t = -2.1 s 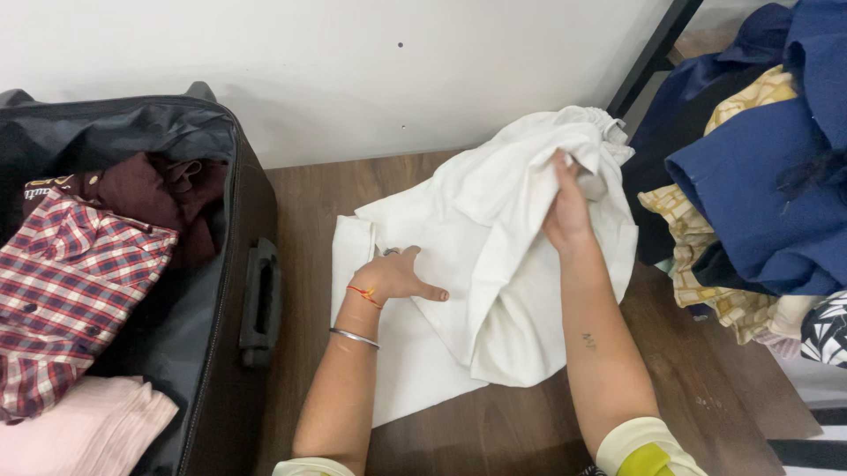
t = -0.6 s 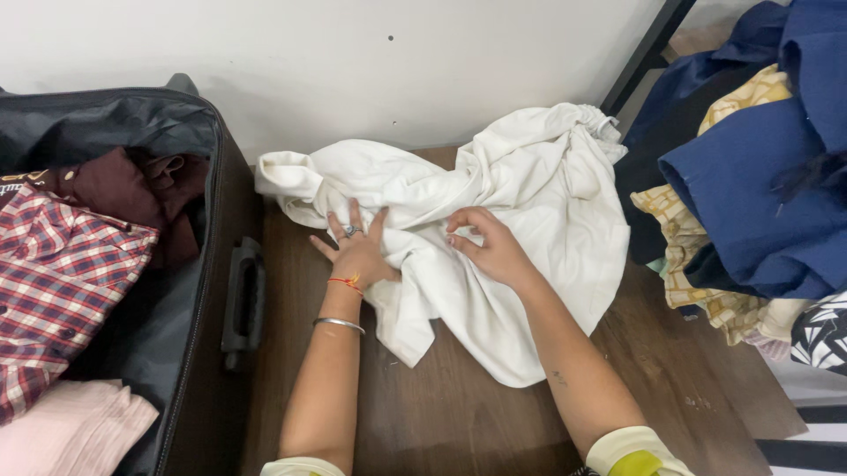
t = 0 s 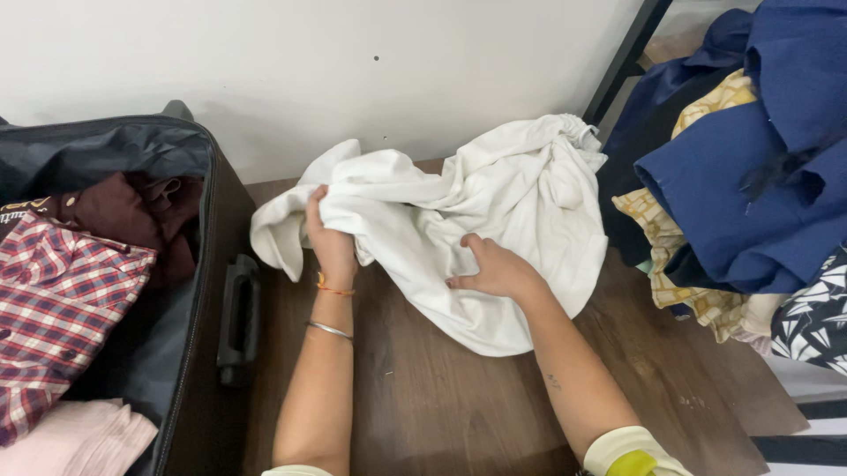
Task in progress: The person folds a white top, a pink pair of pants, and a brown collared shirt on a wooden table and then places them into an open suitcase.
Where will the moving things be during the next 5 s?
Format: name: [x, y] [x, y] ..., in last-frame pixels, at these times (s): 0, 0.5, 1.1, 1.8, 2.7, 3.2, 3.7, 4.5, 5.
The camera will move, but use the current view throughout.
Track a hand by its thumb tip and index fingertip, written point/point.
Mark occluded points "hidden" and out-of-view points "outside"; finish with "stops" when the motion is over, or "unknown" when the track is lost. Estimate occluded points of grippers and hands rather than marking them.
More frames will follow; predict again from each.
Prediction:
white drawstring garment: [450, 225] [346, 202] [427, 199] [449, 252] [441, 218] [815, 142] outside outside outside
left hand: [338, 198]/[331, 183] [223, 136]/[237, 101] [260, 164]/[251, 120] [423, 261]/[396, 216] [442, 261]/[374, 192] [760, 317]/[730, 184] outside outside outside
right hand: [454, 289]/[464, 245] [470, 283]/[481, 219] [596, 231]/[634, 166] [437, 296]/[431, 205] [474, 188]/[487, 159] unknown

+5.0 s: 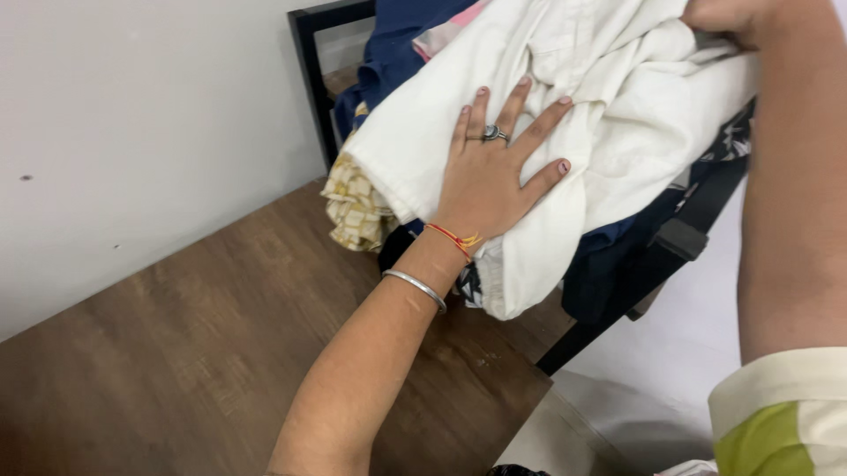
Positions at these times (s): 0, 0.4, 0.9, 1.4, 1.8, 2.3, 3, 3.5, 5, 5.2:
white drawstring garment: [562, 132] [537, 152] hidden hidden hidden hidden hidden hidden [395, 162] [395, 162]
pink pants: outside outside outside outside outside outside outside outside [197, 331] [195, 333]
left hand: [567, 167]/[565, 104] [440, 260]/[460, 200] outside outside outside outside outside outside [129, 369]/[116, 354] [134, 381]/[138, 383]

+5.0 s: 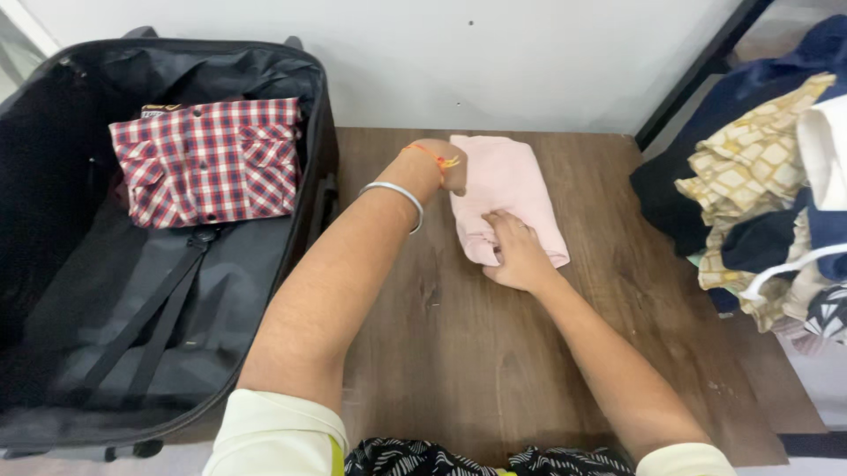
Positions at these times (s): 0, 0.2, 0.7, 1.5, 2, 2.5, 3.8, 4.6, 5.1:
pink pants: [507, 198] [511, 197] [505, 190] [530, 196] [547, 212] [501, 193] [481, 193] [513, 195] [520, 184]
left hand: [460, 193]/[451, 179] [431, 206]/[427, 210] [454, 213]/[446, 212] [463, 221]/[460, 191] [467, 220]/[463, 192] [492, 236]/[496, 201] [413, 213]/[405, 187] [393, 193]/[385, 188] [483, 232]/[457, 181]
right hand: [491, 267]/[489, 219] [471, 265]/[491, 221] [473, 220]/[485, 210] [606, 191]/[624, 184] [521, 223]/[530, 217] [478, 236]/[474, 219] [478, 236]/[483, 210] [581, 222]/[598, 204] [497, 231]/[496, 213]

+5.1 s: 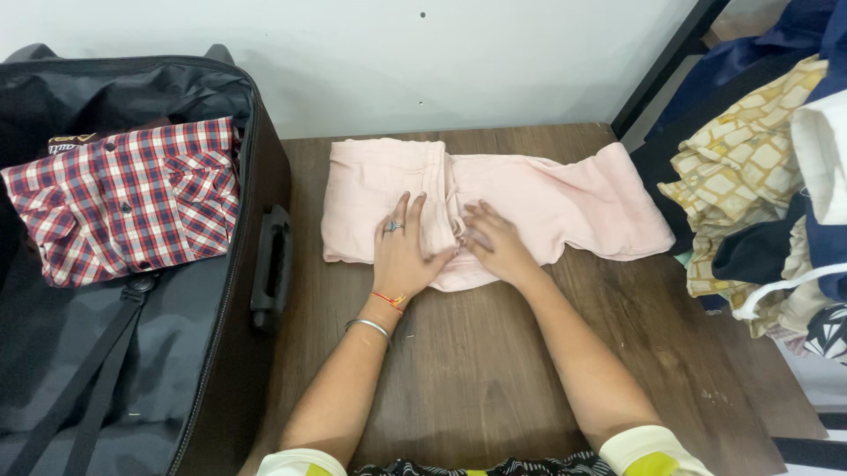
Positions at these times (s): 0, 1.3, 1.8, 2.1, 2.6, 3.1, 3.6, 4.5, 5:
pink pants: [483, 205] [471, 193] [468, 200] [456, 201] [443, 205] [443, 201] [440, 220] [440, 237] [441, 228]
left hand: [451, 251]/[418, 197] [377, 218]/[318, 224] [499, 290]/[488, 240] [431, 236]/[400, 207] [381, 227]/[364, 196] [435, 251]/[444, 234] [391, 212]/[408, 207] [408, 245]/[415, 202] [372, 220]/[333, 194]
right hand: [469, 243]/[466, 224] [556, 213]/[569, 195] [488, 228]/[502, 204] [506, 210]/[497, 197] [595, 213]/[614, 200] [605, 219]/[619, 213] [462, 328]/[453, 318] [481, 234]/[482, 216] [576, 210]/[574, 191]

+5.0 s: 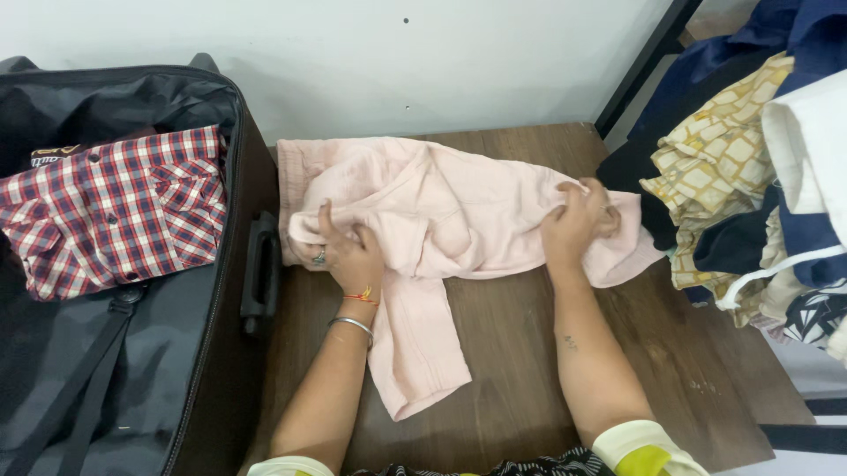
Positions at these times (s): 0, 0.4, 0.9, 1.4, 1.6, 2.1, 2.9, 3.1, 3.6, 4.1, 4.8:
pink pants: [430, 231] [437, 237] [432, 251] [441, 260] [454, 247] [455, 249] [454, 264] [452, 242] [457, 249] [435, 272] [444, 282]
left hand: [361, 226]/[321, 201] [409, 229]/[374, 197] [418, 256]/[413, 249] [398, 236]/[399, 223] [339, 227]/[334, 217] [399, 231]/[400, 208] [372, 217]/[369, 213] [325, 215]/[316, 214] [425, 236]/[425, 207] [405, 255]/[390, 251] [445, 250]/[401, 197]
right hand: [561, 210]/[559, 192] [460, 255]/[442, 239] [447, 252]/[437, 232] [472, 229]/[497, 200] [550, 208]/[587, 203] [486, 243]/[479, 207] [470, 244]/[477, 207] [505, 213]/[537, 190] [496, 217]/[521, 180] [433, 283]/[421, 248] [447, 241]/[464, 245]

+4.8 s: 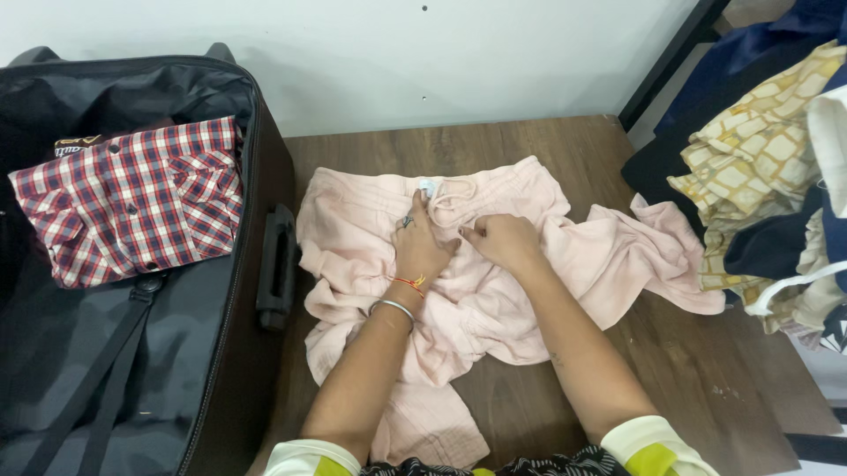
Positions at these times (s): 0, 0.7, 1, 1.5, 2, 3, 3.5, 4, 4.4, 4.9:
left hand: [458, 244]/[415, 191] [433, 220]/[425, 209] [428, 219]/[428, 210] [441, 226]/[436, 221] [444, 230]/[443, 222] [359, 196]/[351, 175] [339, 202]/[333, 196] [342, 205]/[292, 214] [384, 205]/[364, 178] [431, 228]/[412, 187]
right hand: [460, 235]/[478, 240] [447, 224]/[444, 213] [442, 229]/[442, 231] [467, 196]/[465, 220] [569, 180]/[554, 183] [503, 191]/[502, 193] [564, 178]/[557, 195] [632, 191]/[620, 188] [493, 208]/[499, 214] [466, 220]/[469, 191]

